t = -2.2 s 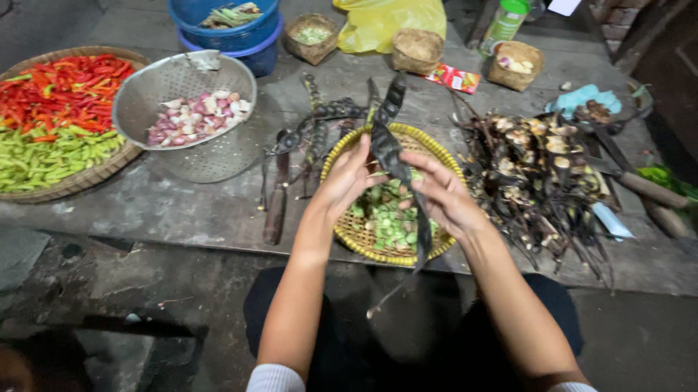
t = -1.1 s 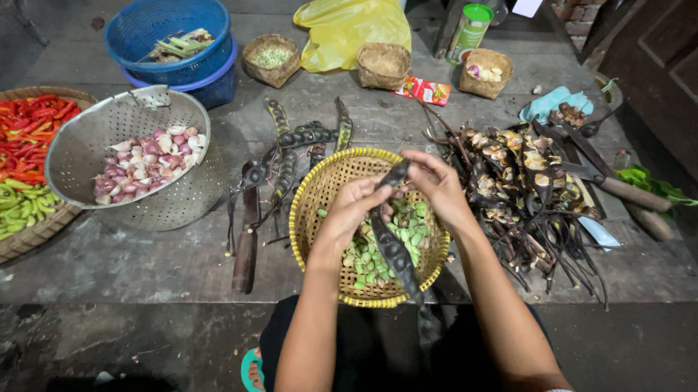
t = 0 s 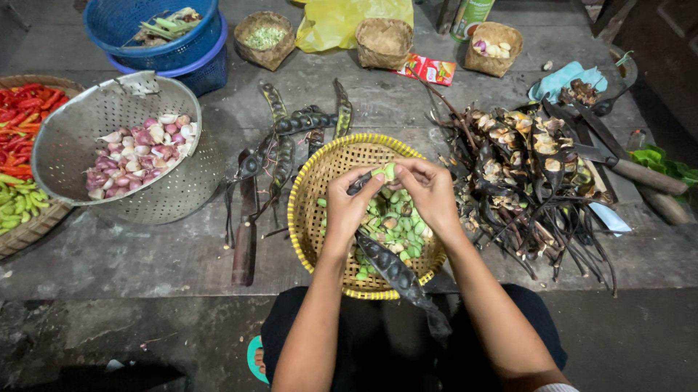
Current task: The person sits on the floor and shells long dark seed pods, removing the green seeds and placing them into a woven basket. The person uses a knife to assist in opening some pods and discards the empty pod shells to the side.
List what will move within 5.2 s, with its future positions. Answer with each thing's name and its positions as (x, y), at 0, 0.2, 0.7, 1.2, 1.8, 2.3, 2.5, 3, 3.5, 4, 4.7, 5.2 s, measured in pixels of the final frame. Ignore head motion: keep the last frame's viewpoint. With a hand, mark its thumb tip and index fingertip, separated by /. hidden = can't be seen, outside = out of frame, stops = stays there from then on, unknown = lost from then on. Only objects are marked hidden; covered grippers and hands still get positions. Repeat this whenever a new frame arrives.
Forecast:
long dark seed pod: (384, 259) (383, 260) (387, 263) (386, 262) (387, 260) (386, 261) (386, 264) (389, 266) (390, 267) (393, 265) (392, 223) (422, 223)
green seed: (385, 171) (385, 172) (383, 176) (382, 177) (391, 179) (385, 180) (386, 183) (398, 177) (410, 170) (422, 164) hidden hidden
left hand: (382, 177)/(382, 171) (383, 179)/(383, 170) (374, 174)/(380, 170) (373, 176)/(373, 171) (374, 172)/(381, 181) (376, 183)/(385, 186) (377, 186)/(385, 186) (380, 183)/(389, 188) (397, 200)/(395, 196) (379, 184)/(383, 192) (334, 174)/(347, 174) (377, 167)/(377, 161)
right hand: (397, 170)/(396, 159) (399, 171)/(398, 162) (408, 173)/(401, 164) (390, 183)/(387, 175) (401, 173)/(395, 172) (397, 179)/(388, 170) (394, 185)/(386, 170) (397, 190)/(391, 178) (406, 190)/(404, 189) (428, 157)/(416, 167) (390, 172)/(389, 167) (414, 167)/(406, 162)

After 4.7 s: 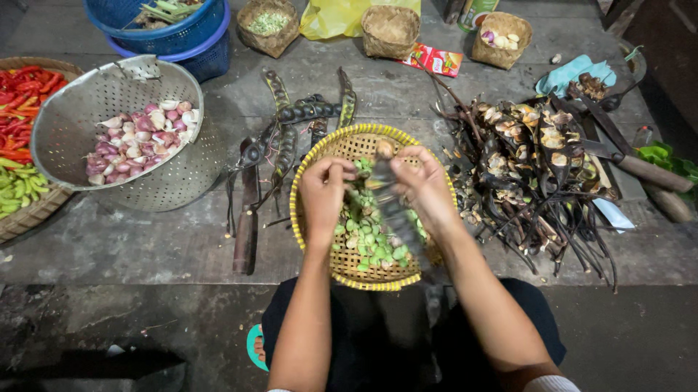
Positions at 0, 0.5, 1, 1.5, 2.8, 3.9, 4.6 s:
long dark seed pod: (397, 216) (426, 216) (450, 233) (465, 239) (410, 243) (401, 229) (417, 229)
left hand: (339, 164)/(352, 164) (383, 158)/(383, 152) (451, 152)/(477, 132) (464, 188)/(463, 177) (381, 186)/(382, 175) (383, 179)/(382, 175) (400, 196)/(397, 174)
right hand: (396, 164)/(396, 158) (420, 159)/(412, 154) (466, 189)/(467, 177) (470, 179)/(471, 166) (399, 181)/(398, 172) (393, 184)/(398, 164) (406, 179)/(414, 176)

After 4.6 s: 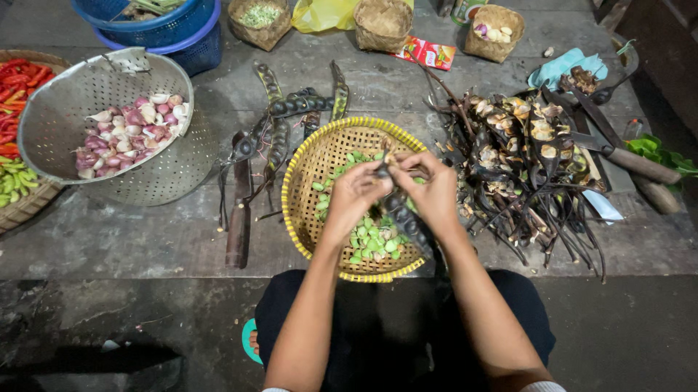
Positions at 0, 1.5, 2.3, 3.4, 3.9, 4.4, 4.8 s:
long dark seed pod: (407, 220) (394, 238) (397, 239) (393, 241) (395, 244) stops
green seed: hidden hidden (388, 169) (389, 174) (389, 176) (394, 182) (395, 182)
left hand: (390, 187)/(386, 166) (385, 175)/(386, 168) (381, 172)/(379, 162) (381, 173)/(382, 164) (381, 174)/(390, 181) (389, 181)/(393, 179) (391, 182)/(395, 180)
right hand: (396, 170)/(403, 167) (395, 179)/(399, 166) (399, 176)/(396, 166) (404, 177)/(401, 164) (400, 179)/(401, 166) (408, 182)/(405, 174) (414, 177)/(408, 176)

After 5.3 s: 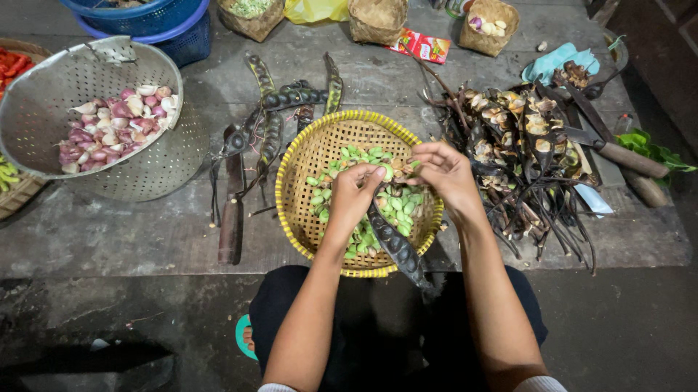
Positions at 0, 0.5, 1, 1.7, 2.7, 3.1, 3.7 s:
long dark seed pod: (393, 240) (392, 240) (394, 247) (393, 248) (398, 234) (411, 221) (411, 214)
left hand: (383, 172)/(384, 174) (383, 169)/(384, 173) (387, 173)/(385, 174) (385, 169)/(389, 174) (380, 166)/(383, 163) (362, 165)/(359, 158) (405, 177)/(407, 173)
right hand: (418, 168)/(416, 156) (417, 164)/(421, 156) (399, 177)/(397, 163) (387, 185)/(390, 160) (403, 168)/(404, 167) (427, 156)/(426, 157) (428, 156)/(438, 132)

